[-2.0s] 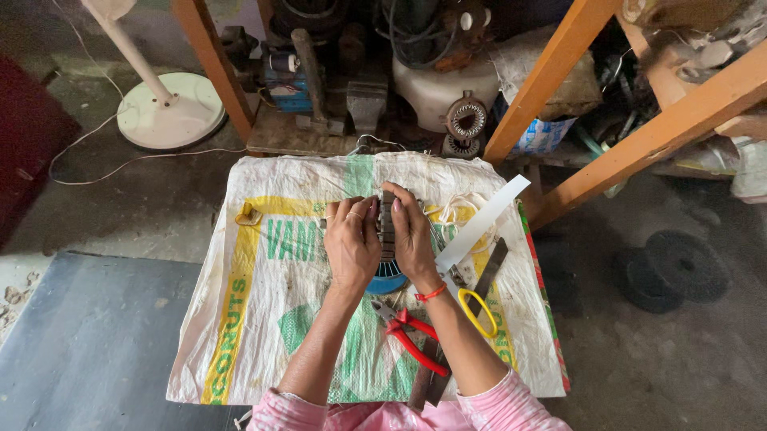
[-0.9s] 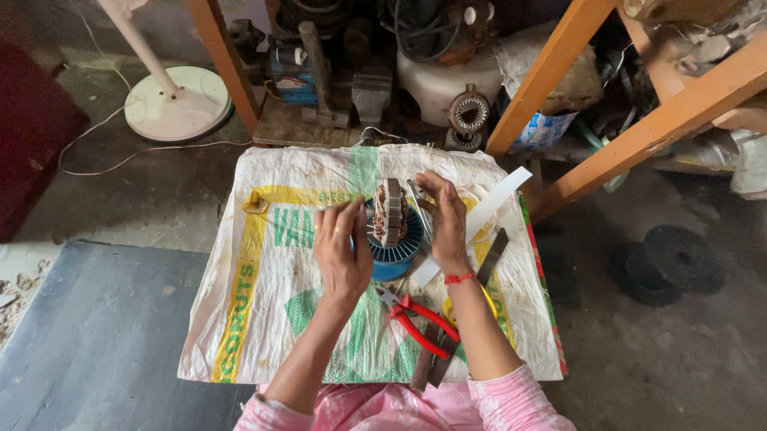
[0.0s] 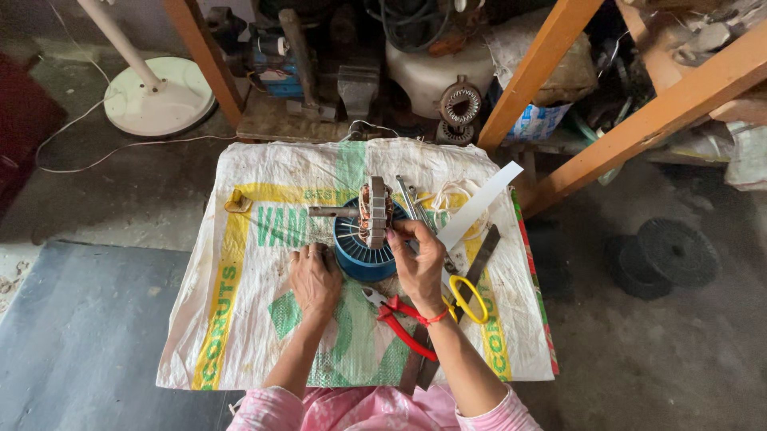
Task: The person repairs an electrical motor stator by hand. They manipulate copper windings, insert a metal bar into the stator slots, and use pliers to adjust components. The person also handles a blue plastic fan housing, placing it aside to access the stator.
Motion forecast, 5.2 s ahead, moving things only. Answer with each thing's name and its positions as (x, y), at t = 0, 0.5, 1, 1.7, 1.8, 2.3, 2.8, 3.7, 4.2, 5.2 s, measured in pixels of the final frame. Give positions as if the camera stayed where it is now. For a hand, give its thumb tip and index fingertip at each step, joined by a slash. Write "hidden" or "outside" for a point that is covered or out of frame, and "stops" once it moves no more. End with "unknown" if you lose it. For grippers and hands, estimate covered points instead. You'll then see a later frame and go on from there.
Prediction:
left hand: (328, 251)/(324, 250) (328, 252)/(323, 249) (329, 252)/(324, 250) (330, 252)/(324, 250) (329, 252)/(325, 250) (330, 254)/(324, 251) (331, 253)/(325, 250) (330, 254)/(326, 250) (327, 247)/(323, 239) (338, 226)/(337, 214)
right hand: (390, 232)/(394, 229) (393, 230)/(390, 230) (392, 228)/(389, 226) (392, 228)/(390, 223) (392, 226)/(390, 222) (392, 226)/(390, 224) (399, 202)/(394, 218) (397, 195)/(398, 210) (367, 258)/(364, 161) (375, 257)/(360, 165)

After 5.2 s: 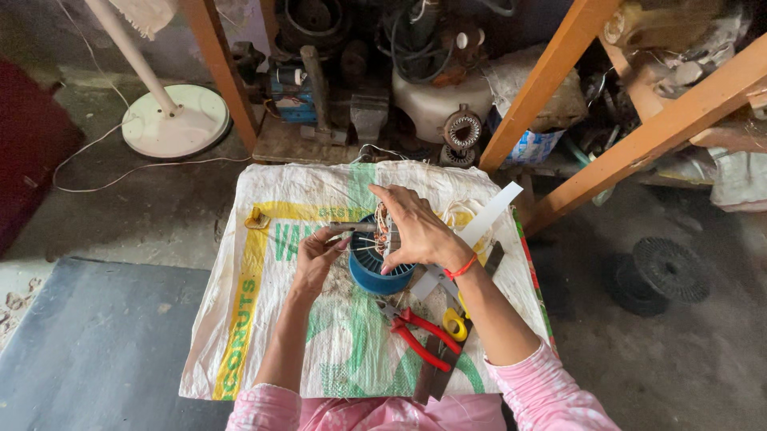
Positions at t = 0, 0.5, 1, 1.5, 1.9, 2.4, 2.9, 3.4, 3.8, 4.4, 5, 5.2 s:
copper-wound motor stator with shaft: (388, 229) (386, 229) (393, 224) (419, 223) (383, 248) (377, 261) stops
blue plastic spool: (380, 262) (380, 262) (381, 260) (320, 207) (293, 207) stops
left hand: (346, 243)/(347, 231) (346, 243)/(346, 226) (348, 252)/(354, 243) (305, 217)/(297, 211) (283, 222)/(278, 221) (341, 262)/(346, 265) (349, 260)/(356, 270) (343, 267)/(344, 262) (340, 267)/(341, 256) (344, 264)/(345, 253) stops
right hand: (386, 272)/(373, 184) (389, 274)/(371, 183) (388, 257)/(389, 183) (403, 255)/(430, 190) (365, 271)/(395, 221) (364, 290)/(398, 238) (380, 289)/(410, 236) (391, 285)/(408, 241) (397, 255)/(400, 242) (382, 252)/(382, 239) stops

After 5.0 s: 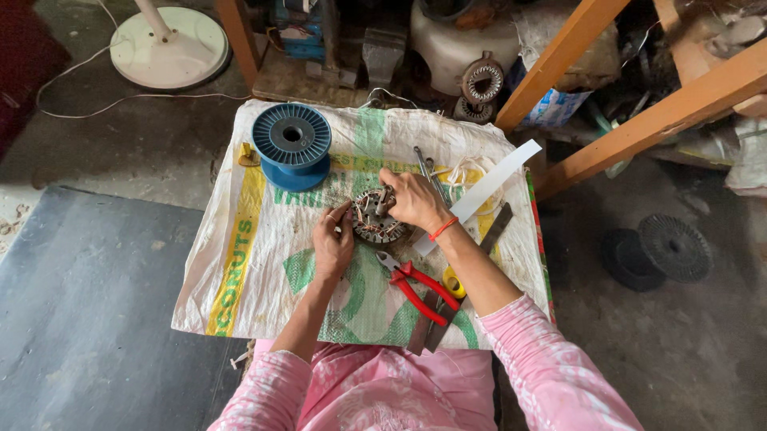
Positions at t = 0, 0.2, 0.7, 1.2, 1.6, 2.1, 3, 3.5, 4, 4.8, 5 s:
right hand: (385, 199)/(389, 187) (386, 199)/(389, 184) (399, 197)/(388, 179) (402, 199)/(397, 187) (396, 209)/(401, 188) (391, 208)/(400, 197) stops

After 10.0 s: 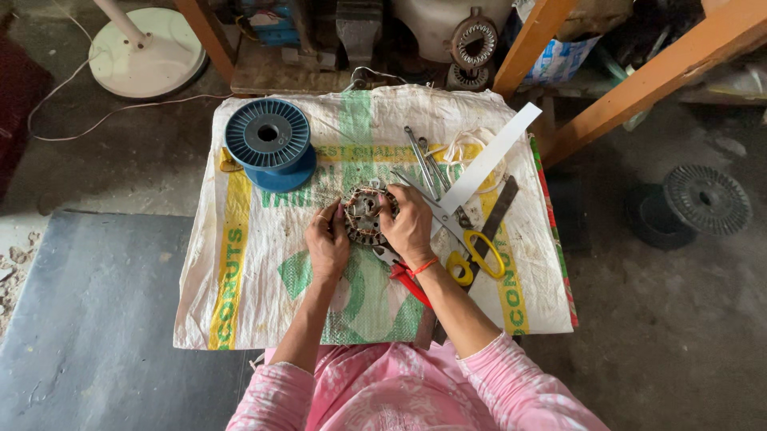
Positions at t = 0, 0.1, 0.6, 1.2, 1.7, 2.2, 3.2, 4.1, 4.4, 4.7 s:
right hand: (383, 197)/(389, 187) (383, 197)/(390, 186) (380, 200)/(391, 187) (382, 197)/(387, 186) (381, 208)/(387, 200) (384, 207)/(389, 202) (381, 200)/(390, 183) stops

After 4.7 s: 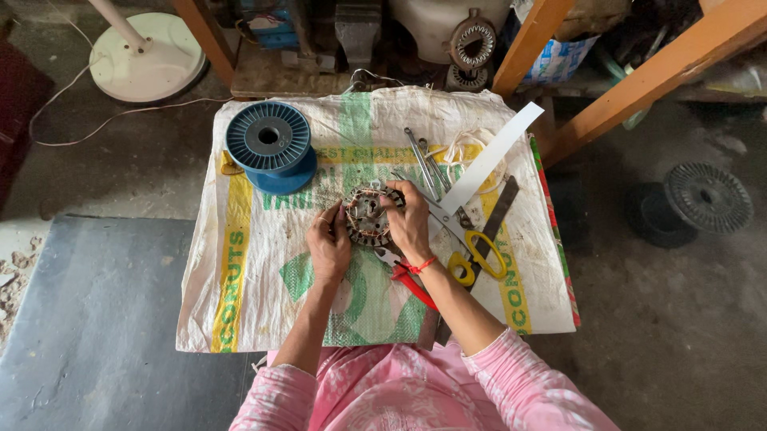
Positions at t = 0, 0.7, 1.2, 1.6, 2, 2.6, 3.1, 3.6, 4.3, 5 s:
right hand: (383, 196)/(387, 186) (392, 194)/(389, 189) (394, 189)/(388, 190) (397, 186)/(391, 191) (390, 190)/(392, 195) (400, 189)/(407, 198) (411, 188)/(405, 194) (390, 202)/(396, 196) (385, 203)/(391, 196) (384, 202)/(390, 197)

